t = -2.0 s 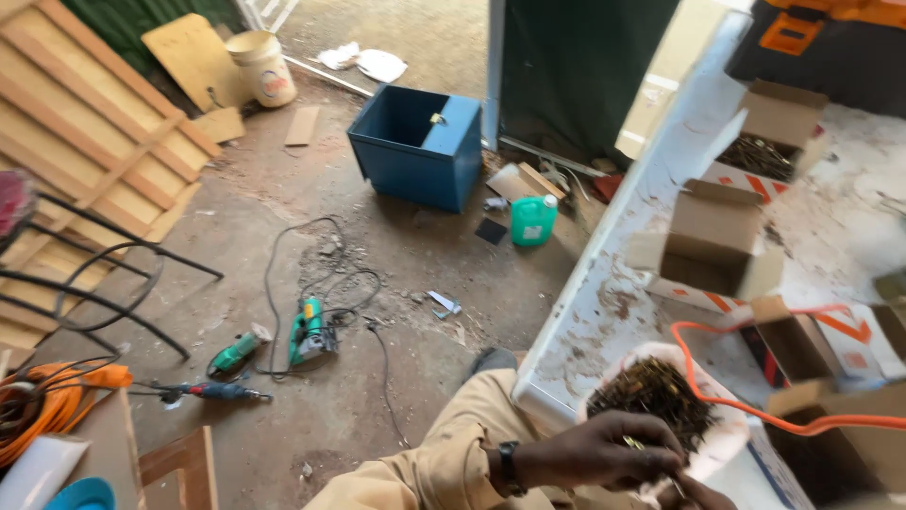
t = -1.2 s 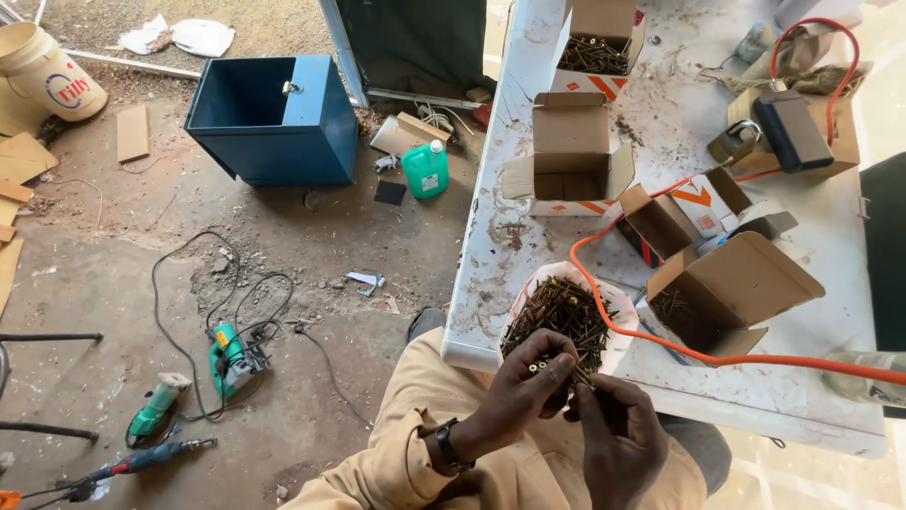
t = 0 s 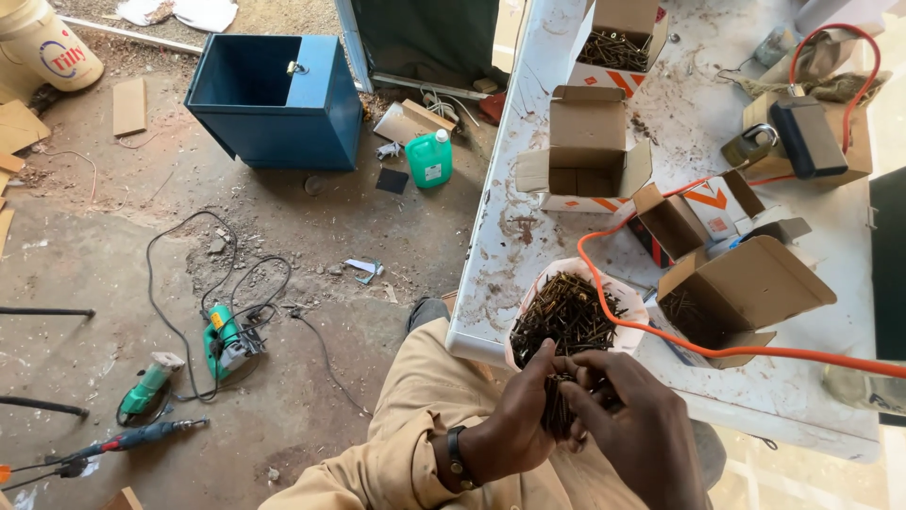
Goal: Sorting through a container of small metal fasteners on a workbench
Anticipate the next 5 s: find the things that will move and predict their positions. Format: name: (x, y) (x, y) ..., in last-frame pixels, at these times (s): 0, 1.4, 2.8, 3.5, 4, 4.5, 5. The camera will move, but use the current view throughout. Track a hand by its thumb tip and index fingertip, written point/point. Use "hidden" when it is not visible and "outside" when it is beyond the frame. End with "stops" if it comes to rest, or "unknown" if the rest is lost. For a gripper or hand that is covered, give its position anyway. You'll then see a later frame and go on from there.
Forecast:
white plastic tub of screws: (573, 315) (573, 315) (583, 329) (579, 328) (565, 330) stops
left hand: (552, 338)/(585, 388) (780, 334)/(760, 348) (536, 365)/(523, 297) (511, 307)/(547, 283) (510, 308)/(544, 281) stops
right hand: (568, 391)/(569, 363) (639, 479)/(633, 447) (598, 352)/(590, 357) (563, 377)/(559, 347) (565, 340)/(565, 329) (593, 311)/(580, 317) (556, 345)/(556, 332)

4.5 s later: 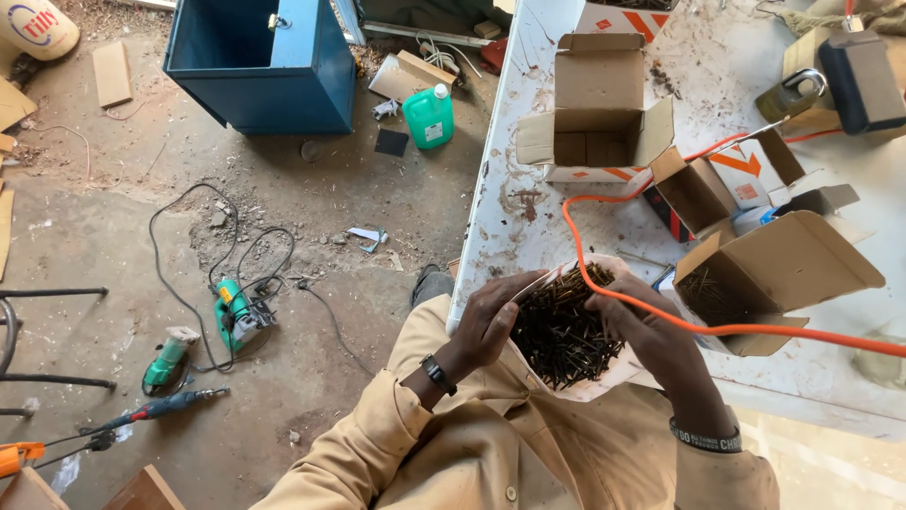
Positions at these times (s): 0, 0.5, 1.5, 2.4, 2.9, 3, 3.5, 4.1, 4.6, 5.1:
right hand: (604, 297)/(590, 302) (565, 330)/(565, 316) (583, 348)/(588, 342) (601, 316)/(581, 316) (556, 300)/(565, 287) (557, 297)/(564, 287) (586, 332)/(587, 322) (576, 336)/(578, 333) (562, 313)/(565, 315) (551, 323)/(554, 308)

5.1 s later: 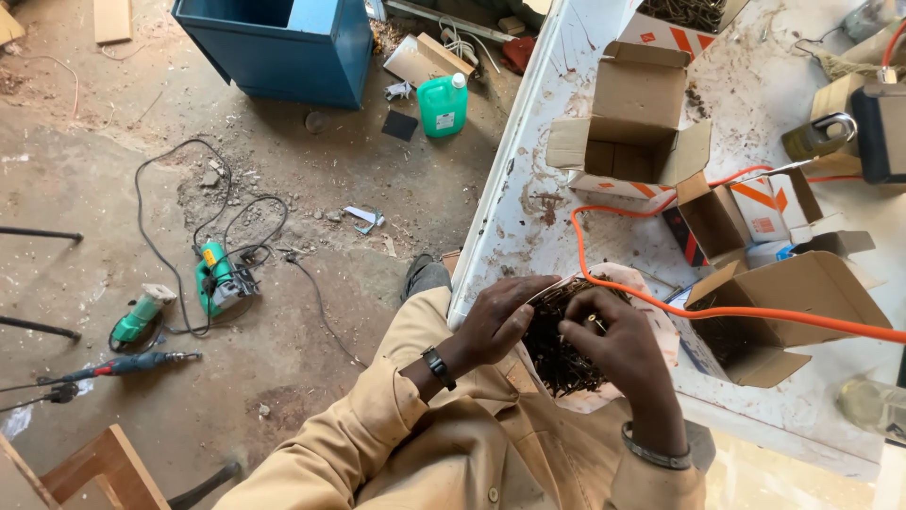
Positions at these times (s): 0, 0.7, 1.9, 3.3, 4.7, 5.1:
right hand: (565, 330)/(569, 315) (566, 343)/(563, 336) (586, 330)/(581, 317) (604, 331)/(587, 321) (574, 341)/(572, 340) (614, 316)/(604, 320)

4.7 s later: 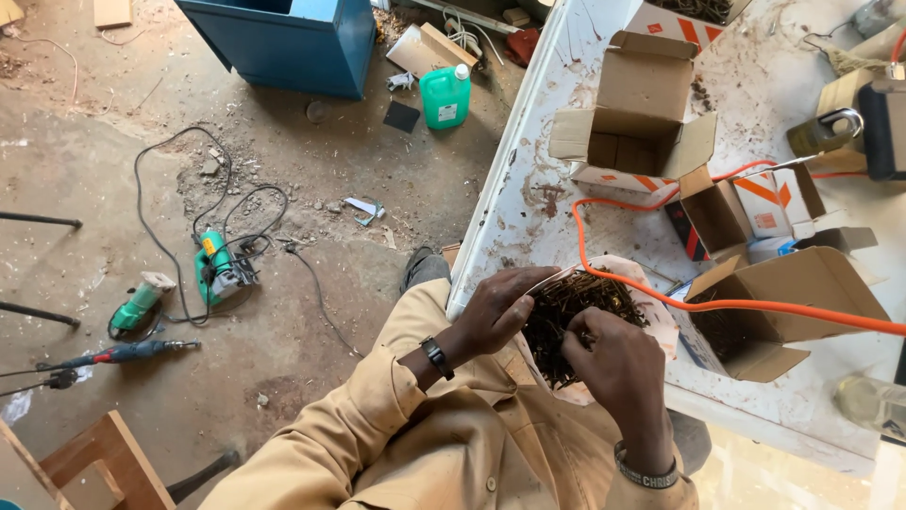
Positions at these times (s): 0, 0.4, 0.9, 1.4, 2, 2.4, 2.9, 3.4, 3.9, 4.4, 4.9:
right hand: (572, 334)/(571, 332) (614, 309)/(603, 313) (576, 332)/(576, 321) (578, 334)/(579, 324) (632, 324)/(626, 313) (603, 338)/(615, 347) (606, 338)/(613, 331) (577, 328)/(581, 314) (574, 365)/(571, 350) (601, 333)/(602, 322) (586, 368)/(598, 370)

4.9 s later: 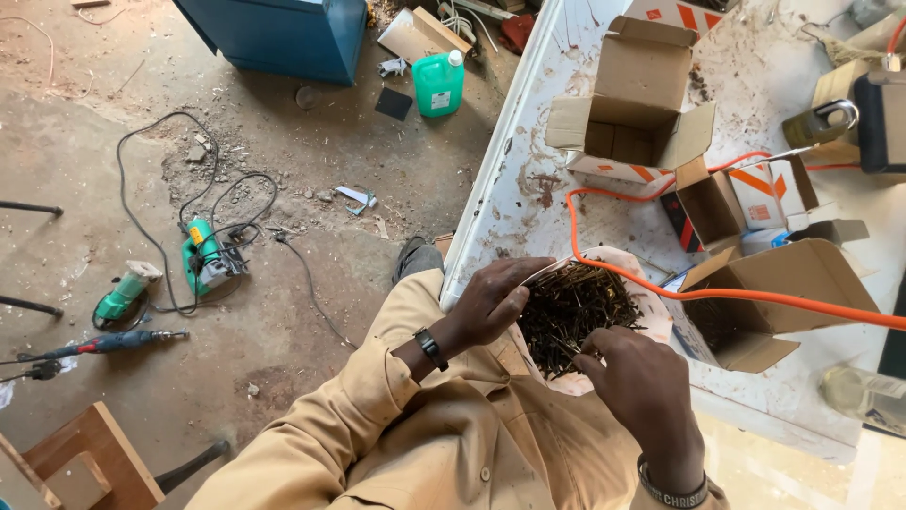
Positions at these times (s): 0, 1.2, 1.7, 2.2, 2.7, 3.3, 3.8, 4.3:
right hand: (580, 358)/(592, 360) (570, 341)/(580, 333) (586, 332)/(584, 330) (605, 327)/(604, 329) (572, 338)/(580, 335) (661, 309)/(634, 310) (583, 358)/(596, 355) (631, 323)/(639, 335)

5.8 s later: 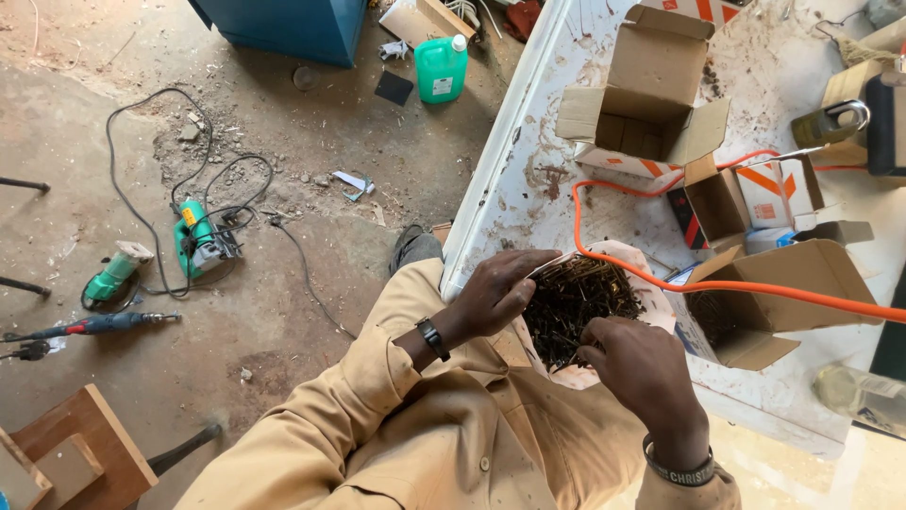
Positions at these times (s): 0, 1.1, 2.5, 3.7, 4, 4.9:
right hand: (583, 354)/(594, 350) (601, 312)/(611, 299) (613, 321)/(612, 304) (590, 300)/(610, 304) (598, 295)/(608, 298) (578, 296)/(577, 276)

